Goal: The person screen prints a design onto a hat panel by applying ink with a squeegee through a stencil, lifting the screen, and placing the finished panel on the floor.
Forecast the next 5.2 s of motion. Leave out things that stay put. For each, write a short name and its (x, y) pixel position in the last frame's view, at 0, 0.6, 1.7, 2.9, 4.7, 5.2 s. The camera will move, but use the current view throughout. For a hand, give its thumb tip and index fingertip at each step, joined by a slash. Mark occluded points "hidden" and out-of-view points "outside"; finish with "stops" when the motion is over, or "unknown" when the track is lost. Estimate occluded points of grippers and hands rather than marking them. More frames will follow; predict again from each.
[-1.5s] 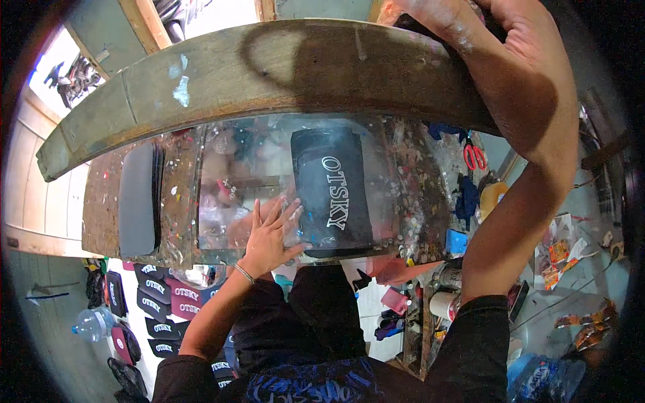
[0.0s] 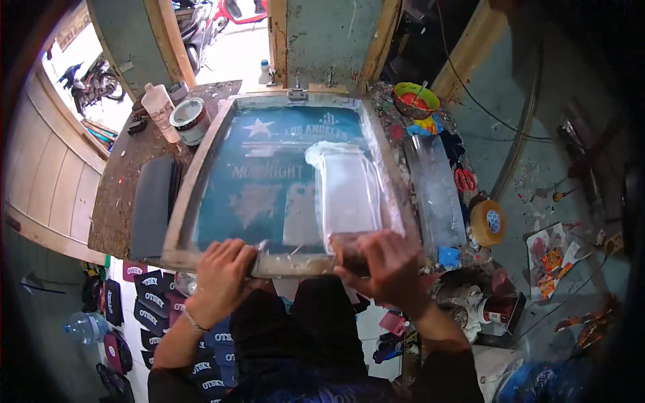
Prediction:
wooden screen printing frame: (292, 179) (291, 191) (294, 192) (286, 114) hidden hidden
wooden squeegee: (353, 249) (347, 233) (337, 169) (402, 80) hidden hidden
black OTSKY hat panel: hidden hidden hidden (324, 209) (213, 342) (156, 338)
left hand: (261, 279)/(256, 247) (280, 287)/(267, 269) (276, 291)/(267, 273) (271, 236)/(247, 212) (224, 355)/(223, 354) (184, 352)/(191, 346)
right hand: (344, 264)/(367, 243) (359, 241)/(349, 224) (352, 170)/(341, 158) (380, 84)/(405, 83) unknown

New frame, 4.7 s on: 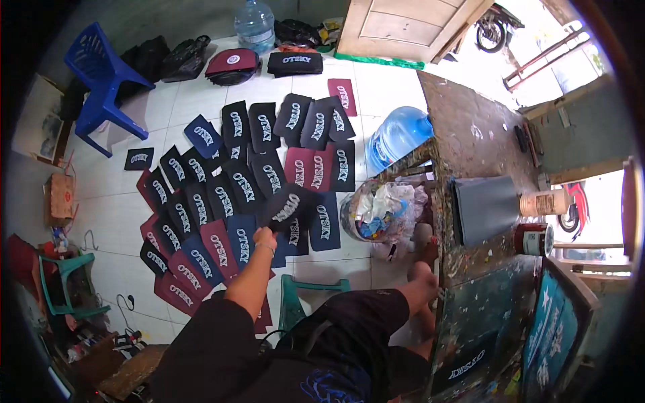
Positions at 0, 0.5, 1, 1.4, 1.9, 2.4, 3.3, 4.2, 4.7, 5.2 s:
wooden screen printing frame: hidden hidden (551, 344) (566, 330) (561, 380) (563, 378) (562, 380) stops
clear plastic logo sheet: outside outside outside outside (472, 402) (475, 367) stops
black OTSKY hat panel: (285, 208) (271, 127) stops
left hand: (271, 222)/(272, 220) (262, 167)/(270, 173) (339, 234)/(337, 236) (449, 362)/(460, 356) (431, 402)/(441, 395) (426, 347)/(455, 335) stops

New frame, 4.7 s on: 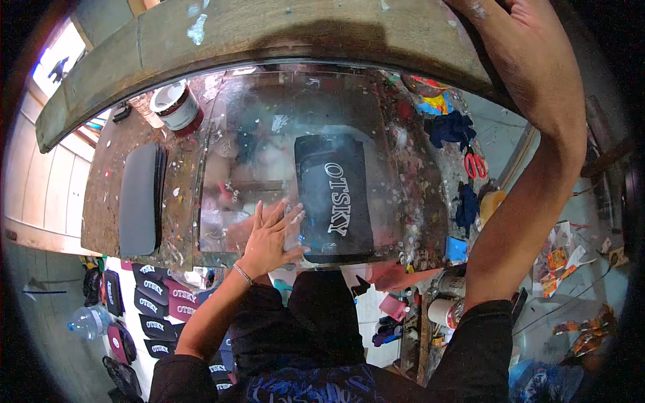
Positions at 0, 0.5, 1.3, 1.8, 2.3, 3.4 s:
wooden screen printing frame: (282, 32) (278, 35) (281, 37) (271, 95) (285, 169) (290, 174)
wooden squeegee: hidden hidden hidden (422, 33) (342, 261) (338, 149)
clear plastic logo sheet: (337, 194) (336, 194) (338, 194) (422, 179) stops
right hand: outside/(456, 8) outside/(460, 12) outside/(457, 26) (404, 16)/(443, 56) (352, 273)/(351, 253) (352, 150)/(342, 139)

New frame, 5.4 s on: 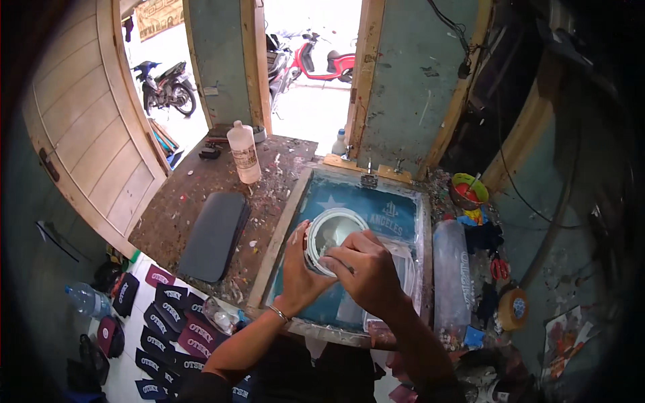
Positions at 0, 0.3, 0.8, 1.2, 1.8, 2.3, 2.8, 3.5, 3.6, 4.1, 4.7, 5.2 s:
wooden squeegee: (383, 333) (383, 333) (383, 333) (383, 333) (383, 333) (383, 333) (383, 333) (383, 333) (383, 334) (381, 313) (390, 245) (387, 269)
red and white ink can: (335, 242) (342, 262) (357, 259) (362, 231) (362, 231) (362, 233) (375, 235) (342, 217) (318, 201) (258, 190) (266, 197) (266, 197)
white plastic spoon: (328, 245) (358, 262) (375, 262) (396, 235) (427, 231) (417, 233) (408, 232) hidden hidden hidden hidden hidden
left hand: (340, 266)/(306, 219) (345, 281)/(316, 235) (348, 281)/(330, 233) (355, 254)/(341, 208) (353, 255)/(339, 210) (352, 258)/(341, 212) (366, 261)/(352, 215) (354, 247)/(326, 206) (331, 231)/(303, 195) (266, 199)/(240, 185) (262, 227)/(241, 215) (331, 356)/(330, 328)
right hand: (330, 259)/(333, 237) (362, 260)/(364, 253) (382, 257)/(384, 253) (424, 228)/(423, 228) (450, 226)/(451, 225) (439, 228)/(441, 226) (437, 228)/(437, 231) (387, 318)/(395, 296) (381, 346)/(383, 324) (395, 309)/(387, 296) (404, 246)/(398, 235) (400, 272)/(395, 259)

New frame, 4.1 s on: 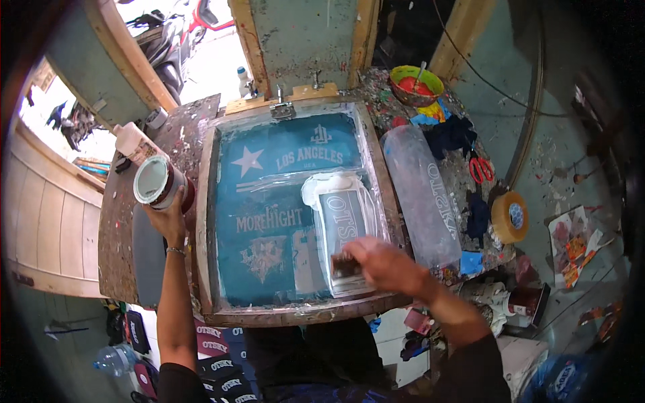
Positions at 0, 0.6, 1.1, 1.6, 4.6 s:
wooden screen printing frame: (292, 210) (292, 210) (293, 212) (295, 211) (331, 38)
wooden squeegee: (349, 263) (335, 176) (340, 207) (353, 281) hidden
left hand: (181, 185)/(151, 184) (187, 218)/(164, 215) (312, 327)/(297, 300) (303, 318)/(291, 299) (239, 351)/(240, 354)
right hand: (362, 257)/(347, 245) (350, 174)/(339, 164) (354, 208)/(342, 195) (368, 288)/(358, 276) (472, 14)/(468, 17)

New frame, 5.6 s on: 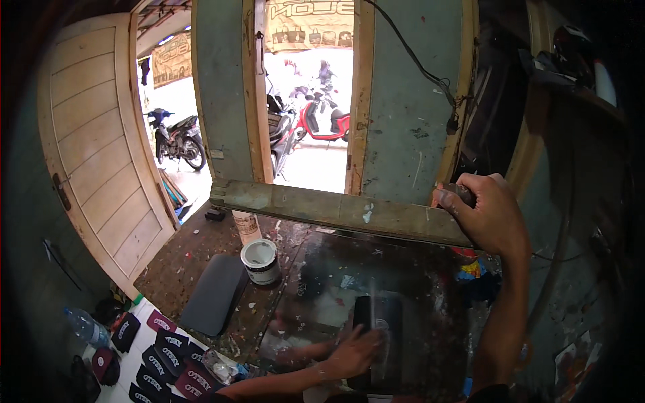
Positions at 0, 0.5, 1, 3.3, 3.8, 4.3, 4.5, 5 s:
wooden screen printing frame: (338, 217) (342, 221) (381, 231) (384, 254) (376, 250) (369, 246) (366, 244) (348, 315)
wooden squeegee: (453, 195) (455, 198) hidden hidden hidden hidden hidden (386, 378)
clear plastic logo sheet: (383, 322) (376, 342) (376, 340) (376, 341) (381, 337) (387, 332) (430, 324) (463, 336)
left hand: (372, 357)/(378, 344) (339, 370)/(345, 346) (344, 378)/(346, 347) (339, 377)/(345, 347) unknown
right hand: (435, 192)/(462, 201) (440, 195)/(465, 202) (434, 176)/(468, 209) (430, 190)/(461, 223) unknown

